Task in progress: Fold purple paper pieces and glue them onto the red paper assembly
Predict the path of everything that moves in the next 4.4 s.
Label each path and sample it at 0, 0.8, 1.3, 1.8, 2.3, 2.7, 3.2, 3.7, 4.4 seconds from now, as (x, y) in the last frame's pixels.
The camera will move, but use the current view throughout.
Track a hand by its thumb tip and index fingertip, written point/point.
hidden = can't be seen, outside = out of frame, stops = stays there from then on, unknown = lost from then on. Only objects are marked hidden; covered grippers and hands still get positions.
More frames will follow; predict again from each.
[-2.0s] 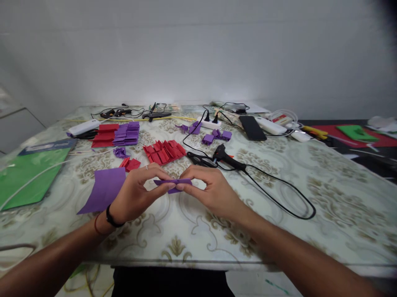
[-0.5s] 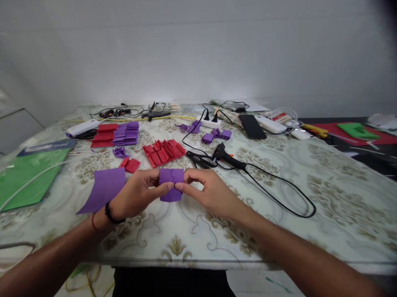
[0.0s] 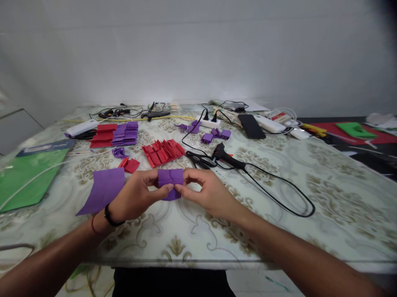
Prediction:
small folded purple paper: (171, 183) (175, 177) (172, 181) (173, 176) (173, 175) (172, 175) (171, 176) (173, 181) (172, 176)
left hand: (175, 186)/(179, 182) (169, 174)/(169, 179) (171, 176)/(168, 162) (169, 173)/(162, 175) (167, 173)/(159, 173) (167, 175)/(162, 171) (167, 174)/(164, 172) (171, 180)/(169, 171) (173, 183)/(166, 175)
right hand: (175, 186)/(183, 191) (181, 176)/(180, 180) (182, 177)/(176, 174) (179, 175)/(181, 179) (180, 174)/(186, 177) (179, 179)/(181, 178) (178, 179)/(181, 179) (178, 179)/(179, 176) (180, 182)/(174, 179)

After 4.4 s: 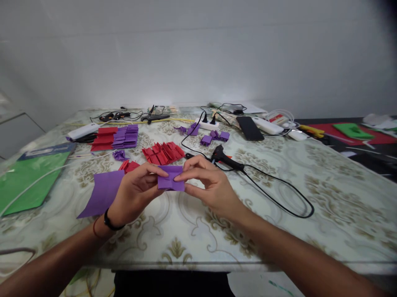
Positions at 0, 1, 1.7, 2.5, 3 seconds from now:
left hand: (172, 185)/(165, 177) (171, 187)/(172, 182) (170, 184)/(165, 187) (168, 179)/(158, 182) (170, 184)/(170, 181)
right hand: (180, 184)/(173, 181) (179, 182)/(177, 180) (176, 185)/(184, 186) (174, 185)/(188, 184) (177, 181)/(179, 181)

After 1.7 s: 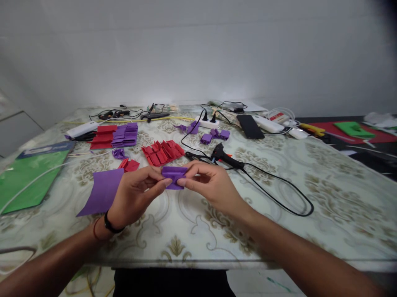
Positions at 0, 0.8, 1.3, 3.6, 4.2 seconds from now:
small folded purple paper: (174, 177) (172, 181) (170, 175) hidden (158, 191)
black-handled scissors: (195, 158) (195, 158) (195, 158) (202, 166) (204, 187)
left hand: (169, 182)/(165, 186) (167, 177)/(157, 181) (170, 183)/(170, 180) unknown
right hand: (175, 183)/(184, 185) (174, 183)/(188, 183) (177, 179)/(178, 180) (204, 191)/(198, 172) (230, 229)/(189, 188)

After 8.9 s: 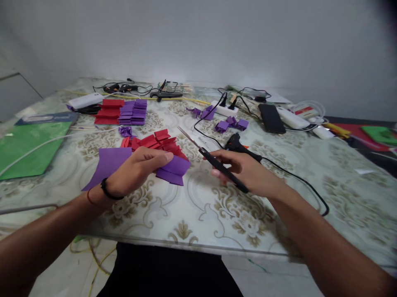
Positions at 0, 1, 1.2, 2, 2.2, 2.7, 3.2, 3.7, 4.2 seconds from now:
small folded purple paper: hidden (182, 164) (181, 165) (187, 164) (186, 166) (185, 167) (184, 169) (184, 169) (186, 176)
black-handled scissors: (213, 161) (202, 151) stops
right hand: (207, 175)/(202, 162) (196, 180)/(195, 169) (195, 168)/(190, 170) (194, 166)/(201, 173) (193, 168)/(203, 173) (190, 169)/(201, 165) (184, 171)/(187, 166) (185, 177)/(189, 166) (190, 166)/(190, 172)

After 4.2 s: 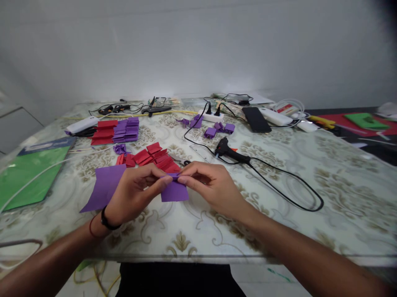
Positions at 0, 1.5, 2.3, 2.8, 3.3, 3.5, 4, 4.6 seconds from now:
small folded purple paper: (174, 188) (177, 193) (173, 175) (175, 174) (174, 174) (175, 173) (174, 176) (173, 177)
left hand: (172, 179)/(171, 184) (174, 185)/(175, 189) (171, 178)/(162, 170) (171, 183)/(171, 182) (170, 181)/(168, 187) (170, 179)/(168, 184) (171, 179)/(163, 184) (171, 179)/(160, 177)
right hand: (177, 178)/(178, 183) (175, 179)/(176, 183) (180, 179)/(177, 180) (183, 177)/(178, 174) (178, 182)/(185, 184) (179, 182)/(189, 182) (177, 177)/(191, 182) (176, 176)/(186, 168)

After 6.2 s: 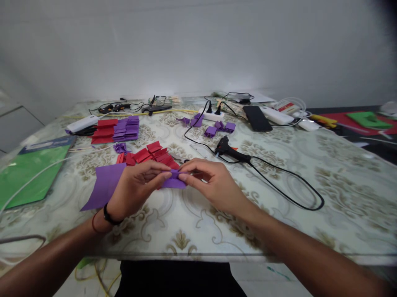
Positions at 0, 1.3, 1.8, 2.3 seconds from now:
small folded purple paper: (174, 179) (178, 197) (176, 183) (176, 184)
left hand: (172, 175)/(173, 173) (176, 190)/(171, 205) (178, 187)/(177, 194) (175, 176)/(170, 188)
right hand: (178, 176)/(178, 178) (174, 185)/(175, 192) (177, 176)/(182, 182) (175, 185)/(183, 194)

